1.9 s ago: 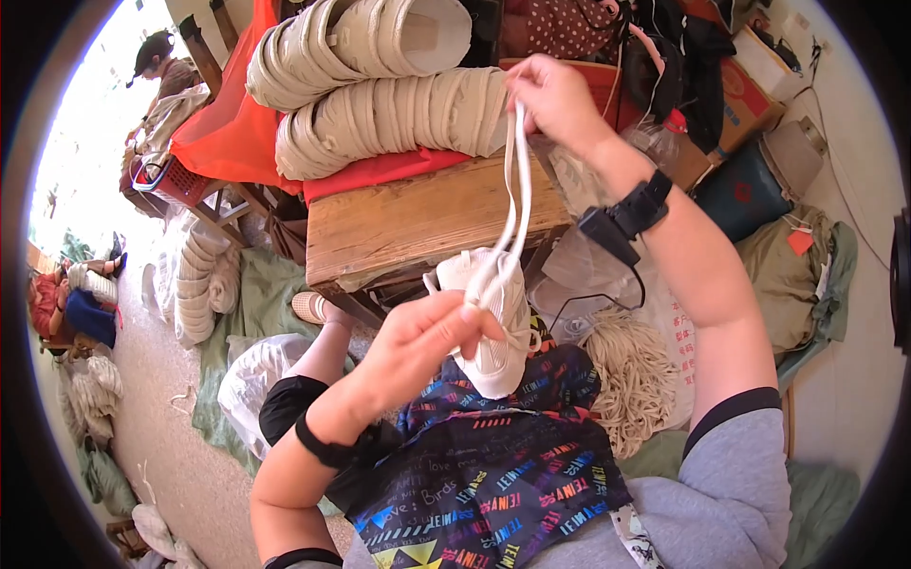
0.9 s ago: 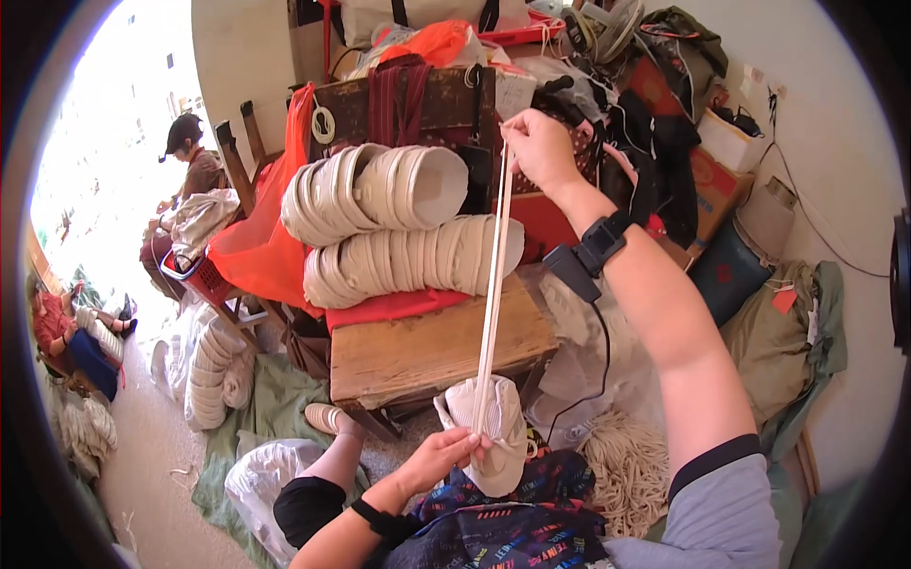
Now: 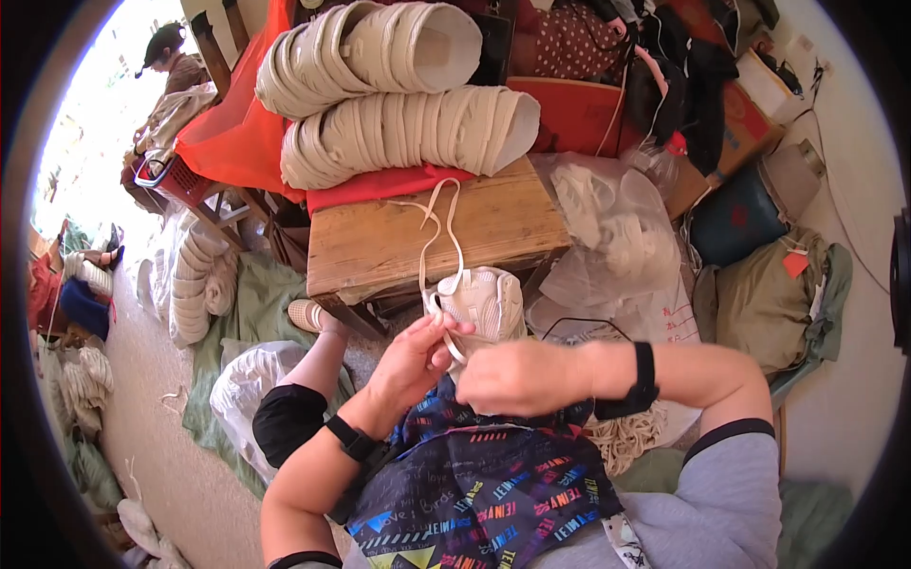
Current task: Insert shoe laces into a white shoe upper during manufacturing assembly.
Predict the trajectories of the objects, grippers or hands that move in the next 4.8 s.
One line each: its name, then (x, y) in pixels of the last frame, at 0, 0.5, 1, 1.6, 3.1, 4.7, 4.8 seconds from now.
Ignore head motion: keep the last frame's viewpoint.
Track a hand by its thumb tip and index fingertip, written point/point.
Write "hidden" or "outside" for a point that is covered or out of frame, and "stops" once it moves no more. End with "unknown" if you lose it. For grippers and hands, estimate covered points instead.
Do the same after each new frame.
white shoe upper: (481, 316) (478, 330) (477, 336) (486, 338) (484, 337) (482, 329) (481, 329)
white shoelace: (444, 277) (421, 276) (417, 322) (426, 321) (420, 301) (449, 290) (454, 289)
left hand: (441, 317)/(453, 323) (377, 205)/(396, 211) (435, 350)/(448, 358) (449, 357)/(460, 369) (412, 303)/(430, 308) (402, 211)/(442, 212) (388, 204)/(430, 203)
right hand: (483, 412)/(479, 401) (489, 426)/(480, 420) (488, 351)/(487, 333) (521, 358)/(521, 344) (508, 364)/(518, 357) (460, 375)/(466, 368) (461, 378)/(466, 371)

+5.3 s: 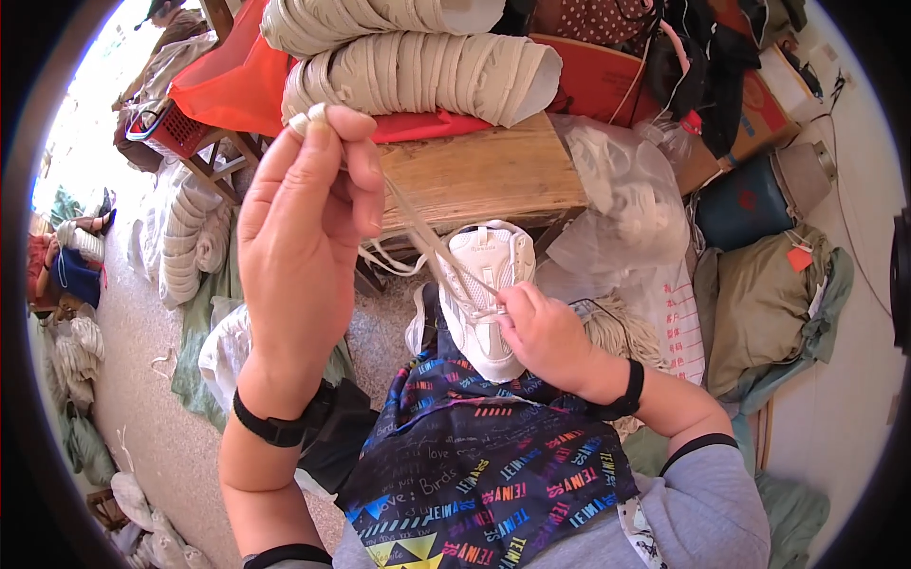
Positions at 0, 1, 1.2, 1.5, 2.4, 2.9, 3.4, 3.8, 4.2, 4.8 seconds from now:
white shoelace: (419, 235) (459, 296) (457, 301) (458, 302) (461, 306) (458, 304) (454, 305) (465, 242) (474, 240) (473, 290)
left hand: (316, 129)/(371, 119) (426, 205)/(456, 210) (427, 211)/(458, 216) (425, 211)/(455, 216) (436, 215)/(465, 221) (426, 201)/(455, 207) (421, 202)/(449, 207) (405, 100)/(454, 110) (428, 83)/(487, 93) (242, 258)/(244, 249)
right hand: (502, 324)/(503, 304) (510, 318)/(516, 298) (509, 317)/(513, 297) (514, 323)/(520, 301) (516, 327)/(510, 313) (509, 323)/(516, 304) (512, 323)/(509, 311) (501, 328)/(519, 289) (503, 335)/(510, 299) (633, 172)/(621, 159)

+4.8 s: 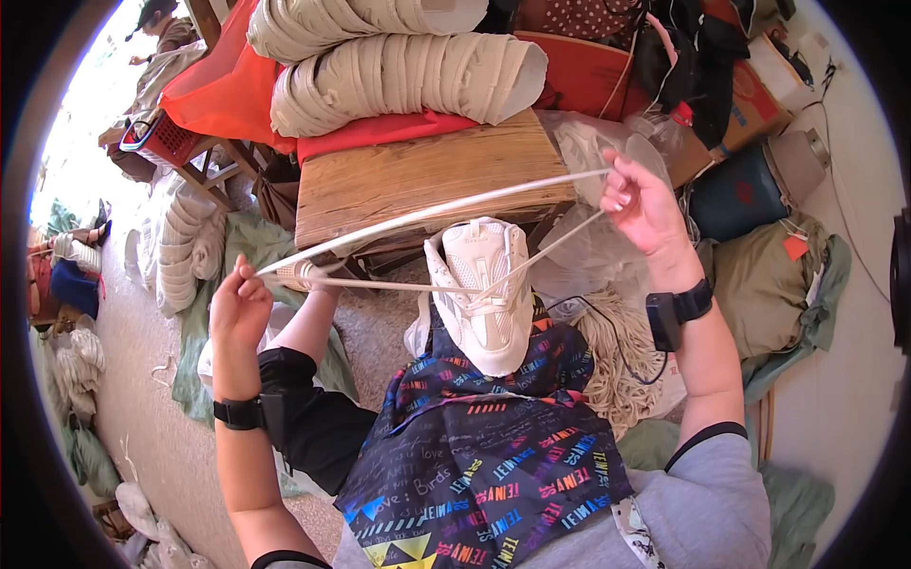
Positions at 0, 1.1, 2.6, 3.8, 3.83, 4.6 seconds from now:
white shoelace: (463, 289) (474, 297) (482, 304) (474, 289) (476, 287) (571, 238)
left hand: (236, 265)/(238, 257) (392, 276)/(408, 281) (448, 315)/(456, 291) (457, 258)/(461, 255) (455, 261)/(458, 253) (524, 314)/(537, 325)
right hand: (619, 165)/(607, 152) (546, 263)/(543, 267) (524, 297)/(506, 276) (492, 266)/(490, 274) (491, 262)/(488, 268) unknown

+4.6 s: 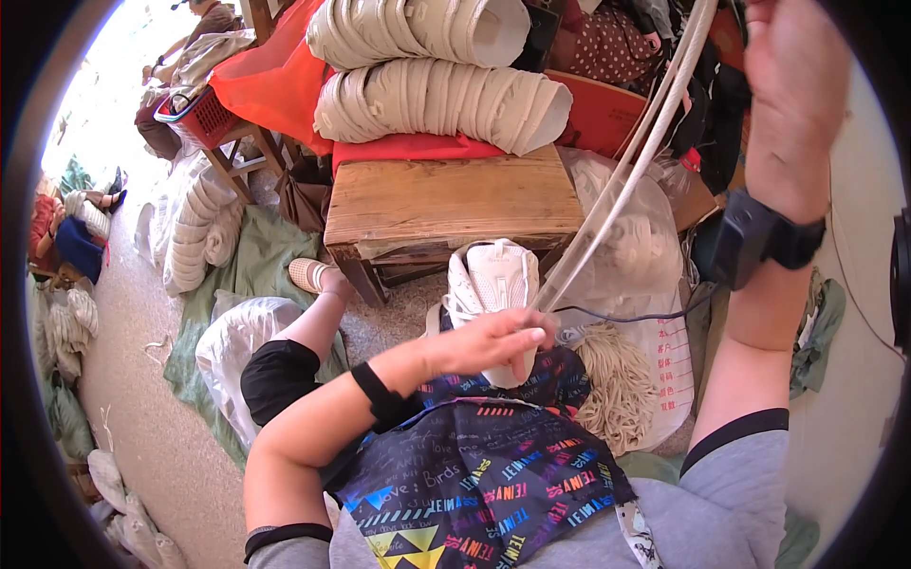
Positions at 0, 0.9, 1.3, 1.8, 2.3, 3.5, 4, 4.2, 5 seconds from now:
white shoelace: (581, 249) (444, 255) (512, 282) (515, 287) (509, 294) (497, 303) (489, 302) (490, 308) (493, 315)
left hand: (529, 326)/(540, 338) (350, 185)/(379, 195) (456, 310)/(454, 303) (466, 320)/(470, 313) (389, 269)/(405, 286) (186, 269)/(193, 257) (165, 252)/(171, 248) (313, 260)/(324, 267) (475, 311)/(469, 307)

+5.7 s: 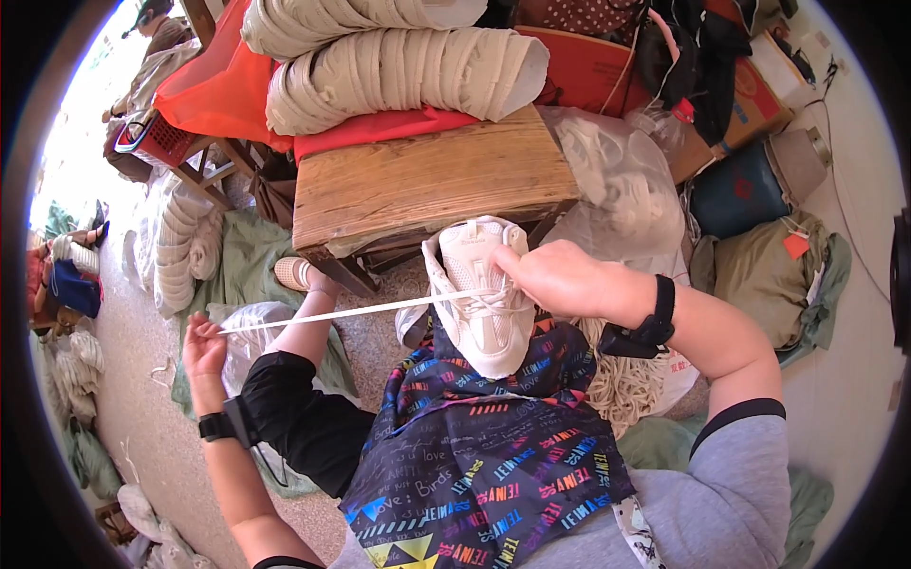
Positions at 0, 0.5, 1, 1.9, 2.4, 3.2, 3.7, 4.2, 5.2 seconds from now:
white shoelace: (448, 297) (452, 297) (472, 298) (458, 299) (464, 292) (494, 248) (472, 281) (493, 271) (472, 287)
left hand: (181, 325)/(185, 321) (244, 304)/(237, 284) (444, 300)/(441, 303) (446, 295)/(427, 276) (450, 298)/(434, 271) (514, 276)/(530, 268) (251, 243)/(260, 243) (451, 305)/(438, 306) (176, 313)/(181, 316)
right hand: (520, 285)/(503, 264) (508, 285)/(520, 277) (459, 259)/(461, 256) (461, 289)/(462, 285) (472, 287)/(470, 277) outside (694, 121)/(694, 116) (746, 133)/(754, 142) (718, 186)/(714, 178)

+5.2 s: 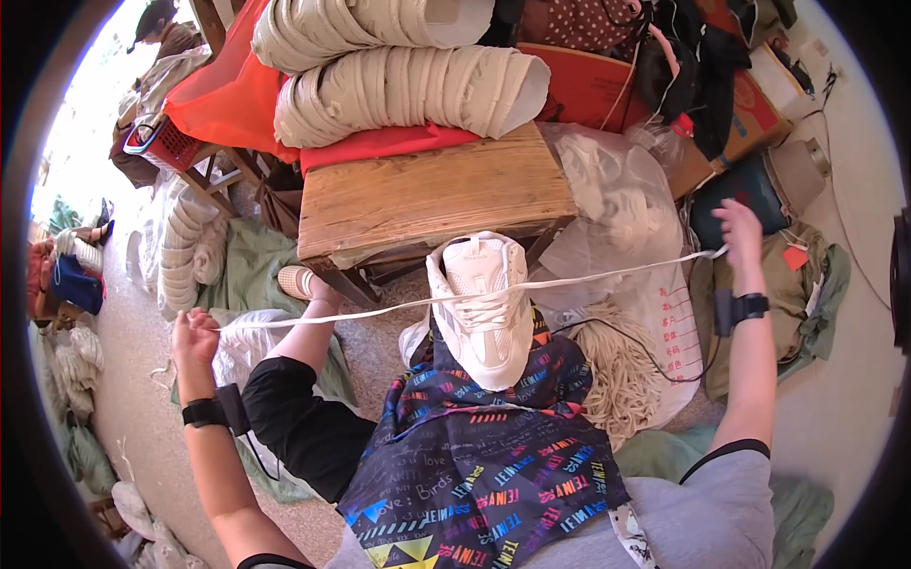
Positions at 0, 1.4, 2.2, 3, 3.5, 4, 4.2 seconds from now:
left hand: (192, 301)/(197, 304) (453, 301)/(459, 318) (450, 308)/(453, 294) (466, 286)/(464, 289) (417, 250)/(434, 250) (416, 280)/(426, 278) (424, 285)/(435, 281)
right hand: (729, 210)/(725, 201) (523, 290)/(517, 272) (518, 298)/(522, 286) (518, 292)/(513, 283) (499, 269)/(499, 265) (498, 278)/(495, 274) (491, 273)/(488, 263)

